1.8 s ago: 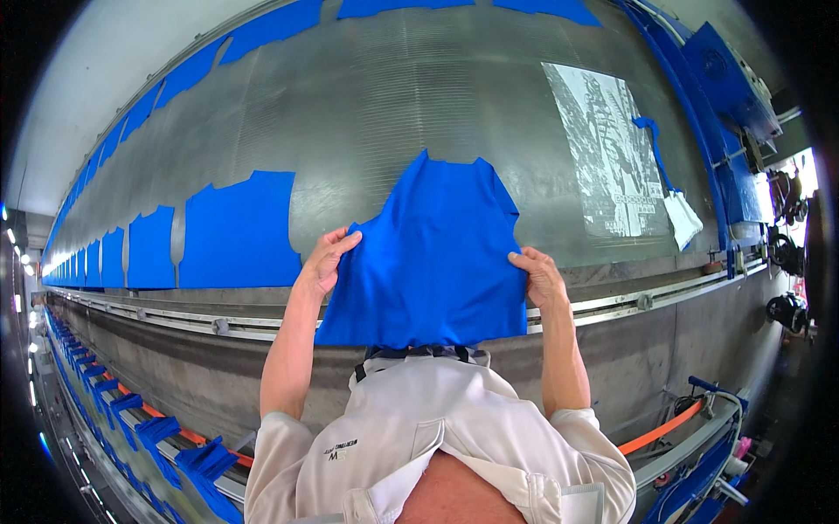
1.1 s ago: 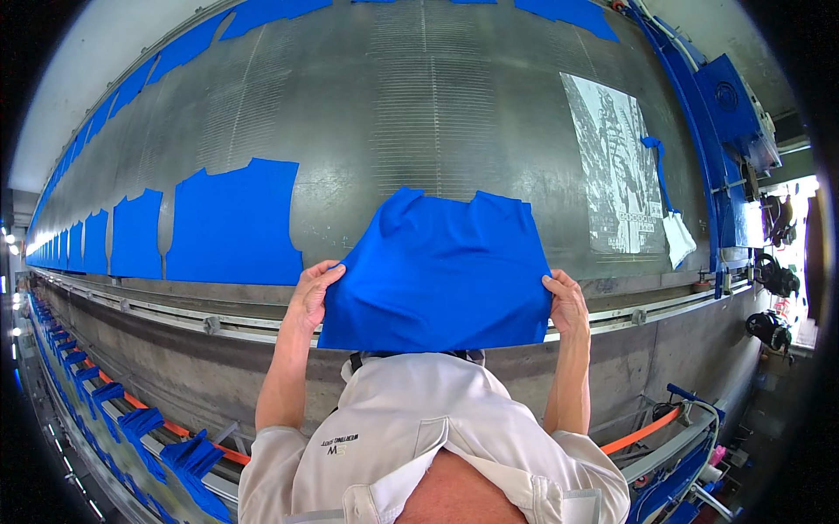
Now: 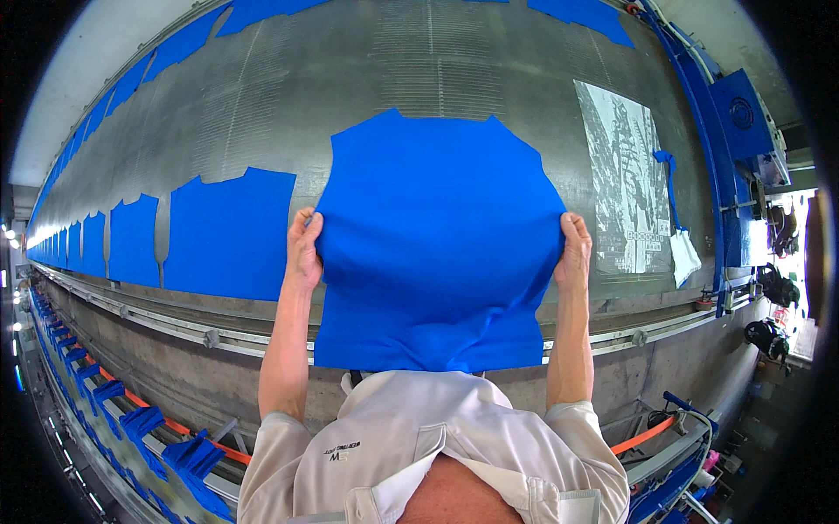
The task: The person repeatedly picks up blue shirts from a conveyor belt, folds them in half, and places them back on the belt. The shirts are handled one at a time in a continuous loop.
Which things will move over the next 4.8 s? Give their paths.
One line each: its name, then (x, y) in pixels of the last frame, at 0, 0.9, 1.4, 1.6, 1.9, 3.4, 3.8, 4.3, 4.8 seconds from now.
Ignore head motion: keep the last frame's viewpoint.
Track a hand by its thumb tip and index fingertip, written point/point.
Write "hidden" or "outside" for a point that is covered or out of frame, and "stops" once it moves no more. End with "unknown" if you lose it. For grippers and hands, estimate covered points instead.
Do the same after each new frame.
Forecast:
blue shirt panel: (437, 242) (434, 260) stops
left hand: (320, 213)/(319, 212) (327, 250)/(323, 252) (329, 252)/(326, 254) (328, 257)/(319, 257) (322, 267)/(310, 260) (335, 183)/(332, 171) (328, 170)/(326, 171) (356, 189)/(345, 164) (334, 228)/(309, 205)
right hand: (565, 215)/(562, 217) (545, 254)/(543, 254) (544, 255)/(542, 257) (542, 258)/(543, 263) (551, 263)/(558, 266) (507, 213)/(528, 189) unknown

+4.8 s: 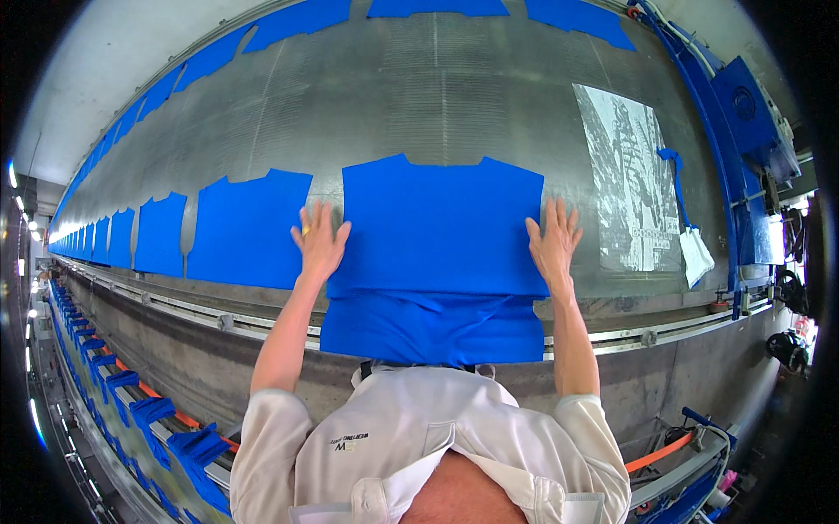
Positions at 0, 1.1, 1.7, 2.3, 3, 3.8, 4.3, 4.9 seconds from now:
blue shirt panel: (438, 257) (424, 299) (438, 246) (441, 236) (440, 238) (437, 238) (438, 235) (461, 231)
left hand: (346, 226)/(324, 205) (308, 366)/(312, 360) (328, 299)/(316, 295) (341, 292)/(335, 288) (326, 293)/(322, 290) (319, 269)/(311, 262) (332, 259)/(329, 254) (336, 262)/(320, 244)
right hand: (532, 221)/(553, 202) (579, 386)/(587, 372) (503, 315)/(515, 307) (538, 299)/(542, 296) (542, 294)/(547, 299) (561, 286)/(565, 297) (562, 288)/(566, 298) (508, 305)/(538, 274)

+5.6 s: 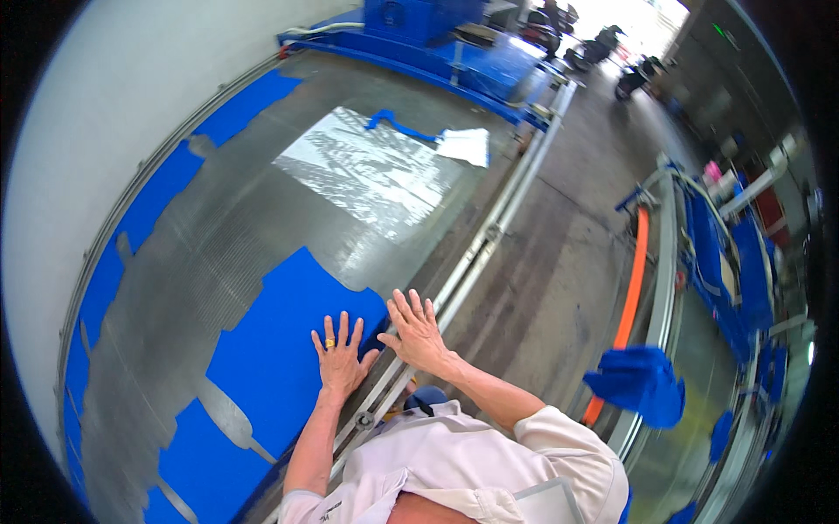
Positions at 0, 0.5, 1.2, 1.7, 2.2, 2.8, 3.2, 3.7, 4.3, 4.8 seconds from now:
blue shirt panel: (638, 384) (638, 384) (638, 384) (638, 384) (646, 386) (650, 385) (662, 375) (674, 390) (644, 393) (663, 391)
left hand: (374, 352)/(361, 322) (357, 346)/(350, 317) (524, 348)/(526, 329) (565, 325)/(568, 314) (663, 330)/(666, 329) (659, 352)/(659, 350) (675, 318)/(673, 326) (687, 315)/(686, 318) (664, 346)/(658, 345) (678, 342)/(675, 342)
right hand: (382, 338)/(394, 302) (431, 439)/(441, 429) (598, 397)/(598, 394) (649, 394)/(649, 397) (638, 392)/(641, 392) (654, 400)/(651, 401) (662, 427)/(658, 424) (657, 467)/(656, 466) (627, 448)/(620, 450) (645, 462)/(643, 460)

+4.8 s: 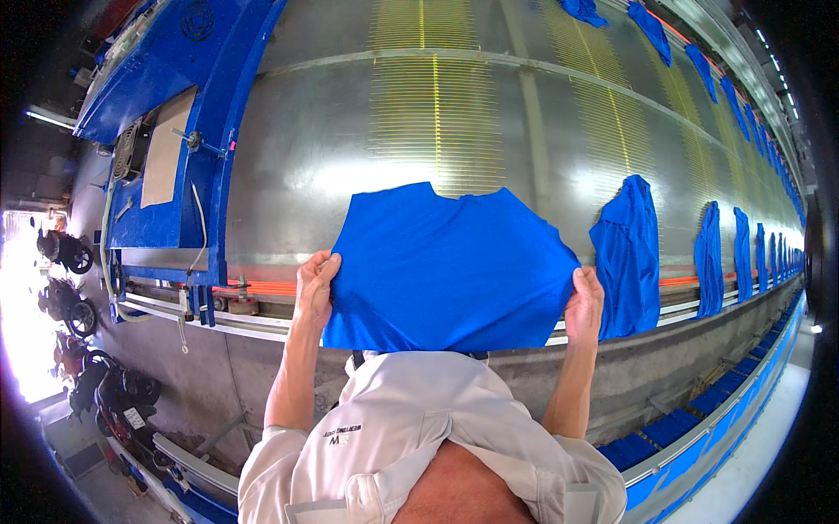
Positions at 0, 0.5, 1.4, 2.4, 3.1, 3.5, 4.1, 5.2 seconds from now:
blue shirt panel: (446, 271) (428, 243) (431, 240) (430, 246) stops
left hand: (338, 255)/(341, 255) (291, 172)/(298, 177) (322, 213)/(327, 216) (320, 226)/(324, 230) (321, 231)/(324, 233) (322, 231)/(324, 233) (322, 229)/(323, 234) (321, 238)/(316, 241)
right hand: (577, 270)/(573, 271) (583, 179)/(580, 181) (548, 221)/(544, 223) (547, 234)/(542, 235) (547, 237)/(543, 238) (547, 238)/(542, 239) (544, 237)/(543, 237) (538, 171)/(544, 167)

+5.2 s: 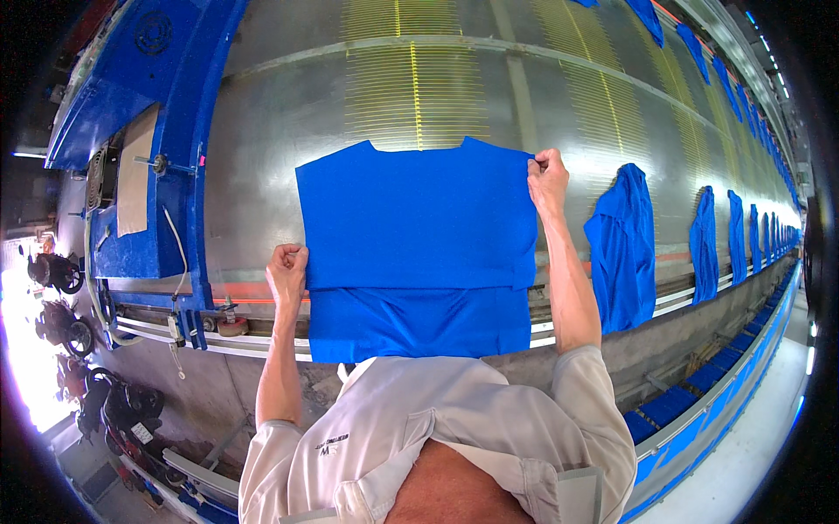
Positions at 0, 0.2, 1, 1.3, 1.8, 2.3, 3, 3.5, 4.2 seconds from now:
blue shirt panel: (419, 252) (420, 252) (417, 251) (417, 251) (417, 251) (416, 275) (418, 256) (414, 216) (419, 221)
left hand: (304, 249)/(300, 251) (302, 250)/(299, 250) (352, 197)/(331, 166) (332, 213)/(305, 188) (314, 356)/(311, 356) (326, 372)/(326, 372) (333, 327)/(332, 313) (344, 292)/(322, 304) (293, 291)/(289, 290)
right hand: (529, 163)/(536, 158) (534, 163)/(542, 153) (483, 174)/(500, 145) (487, 177)/(505, 148) (523, 338)/(525, 347) (543, 364)/(543, 360) (501, 331)/(511, 310) (434, 294)/(453, 292) (505, 293)/(516, 283)

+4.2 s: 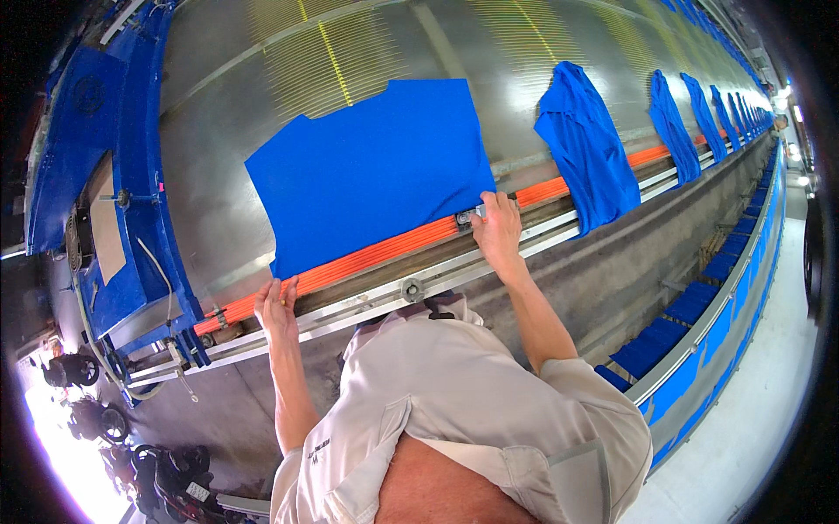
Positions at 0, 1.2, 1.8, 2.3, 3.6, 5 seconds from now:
left hand: (275, 280)/(271, 281) (277, 289)/(273, 284) (265, 315)/(259, 308) (227, 511)/(221, 464) (221, 430)/(235, 426) (93, 306)/(101, 313)
right hand: (478, 215)/(484, 201) (528, 198)/(531, 194) (507, 206)/(511, 182) (308, 311)/(298, 294) (165, 430)/(168, 424) (119, 288)/(122, 289)

